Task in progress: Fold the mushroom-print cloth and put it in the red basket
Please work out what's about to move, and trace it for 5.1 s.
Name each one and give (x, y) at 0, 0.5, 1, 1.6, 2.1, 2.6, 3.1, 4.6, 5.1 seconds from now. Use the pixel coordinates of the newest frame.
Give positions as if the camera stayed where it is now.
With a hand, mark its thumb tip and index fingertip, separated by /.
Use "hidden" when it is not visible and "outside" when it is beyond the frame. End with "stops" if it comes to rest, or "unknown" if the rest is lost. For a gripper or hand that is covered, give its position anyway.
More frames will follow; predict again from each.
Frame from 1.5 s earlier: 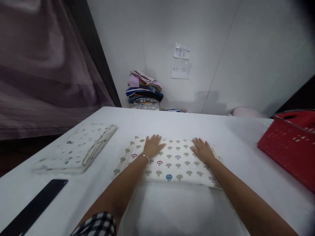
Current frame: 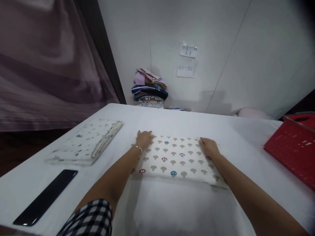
left hand: (153, 136)/(153, 134) (152, 138)/(154, 137) (155, 137)/(155, 136) (154, 135)/(152, 137) (153, 136)/(153, 135) (153, 136)/(152, 135) (158, 152)/(159, 143) unknown
right hand: (200, 142)/(199, 139) (202, 144)/(199, 143) (201, 148)/(198, 144) (199, 141)/(200, 142) (202, 143)/(204, 142) (204, 143)/(207, 139) (190, 161)/(188, 151) (230, 182)/(236, 174) (232, 181)/(235, 172)

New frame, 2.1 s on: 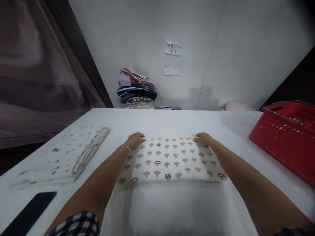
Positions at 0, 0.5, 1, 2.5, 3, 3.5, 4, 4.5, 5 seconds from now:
white mushroom-print cloth: (168, 157) (168, 157) (168, 157) (170, 156) (168, 156) (166, 164) (167, 161) (166, 160) (167, 163)
left hand: (144, 139)/(144, 138) (145, 139)/(143, 137) (151, 156)/(151, 146) unknown
right hand: (194, 140)/(196, 138) (196, 140)/(199, 135) (184, 160)/(182, 150) (223, 175)/(227, 166) (224, 174)/(227, 164) (228, 181)/(228, 170) (216, 149)/(216, 144) (214, 146)/(214, 143) (195, 149)/(196, 141)

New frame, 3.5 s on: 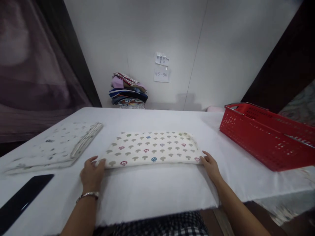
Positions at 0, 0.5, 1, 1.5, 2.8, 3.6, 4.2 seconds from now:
left hand: (104, 158)/(99, 157) (135, 151)/(133, 146) (138, 154)/(136, 148) (139, 154)/(137, 148) (125, 153)/(120, 147) (133, 166)/(141, 154) (127, 169)/(136, 156)
right hand: (201, 156)/(202, 151) (194, 136)/(195, 134) (192, 135)/(193, 134) (178, 138)/(180, 133) (168, 149)/(168, 143) (180, 161)/(171, 154) (198, 163)/(191, 157)

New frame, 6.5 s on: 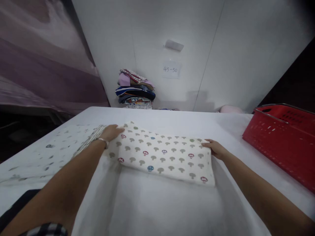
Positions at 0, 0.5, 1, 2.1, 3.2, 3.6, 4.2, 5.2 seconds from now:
white mushroom-print cloth: (158, 153) (153, 146) (151, 146) (152, 154) (155, 154) (155, 154) (155, 156) (152, 155)
right hand: (201, 144)/(201, 140) (193, 142)/(191, 142) (194, 143)/(194, 144) (196, 158)/(196, 159) (198, 169)/(200, 175) (199, 169)/(203, 176) (192, 179)/(196, 184) (193, 157)/(195, 152)

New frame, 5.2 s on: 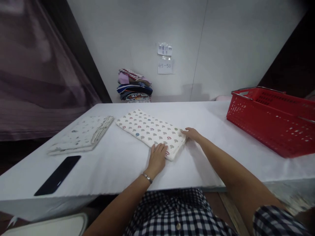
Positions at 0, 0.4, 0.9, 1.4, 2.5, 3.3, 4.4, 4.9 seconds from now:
white mushroom-print cloth: (150, 131) (151, 132) (162, 143) (154, 138) (146, 135) (147, 136) (146, 136) (157, 131)
left hand: (161, 156)/(169, 148) (161, 152)/(168, 144) (176, 168)/(181, 159) (157, 155)/(161, 145) (133, 135)/(131, 133) (137, 130)/(134, 126) (125, 131)/(123, 131) (148, 147)/(144, 142)
right hand: (181, 132)/(184, 130) (181, 134)/(184, 134) (196, 137)/(194, 130) (170, 114)/(171, 118) (160, 125)/(160, 126) (149, 124)/(153, 123) (164, 132)/(171, 130) unknown

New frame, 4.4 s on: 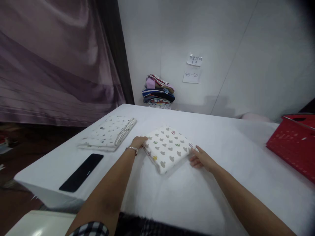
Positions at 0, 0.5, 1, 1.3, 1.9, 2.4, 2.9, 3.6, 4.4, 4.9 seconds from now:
white mushroom-print cloth: (168, 147) (183, 145) (183, 147) (195, 154) (196, 155) (194, 154) (194, 155) stops
left hand: (147, 137)/(145, 136) (172, 163)/(165, 155) (173, 156)/(166, 151) (186, 169)/(177, 159) (176, 154)/(173, 154) (168, 137)/(169, 141) (168, 139)/(168, 140) (177, 142)/(173, 140) (173, 141)/(173, 140) (174, 141)/(175, 134)

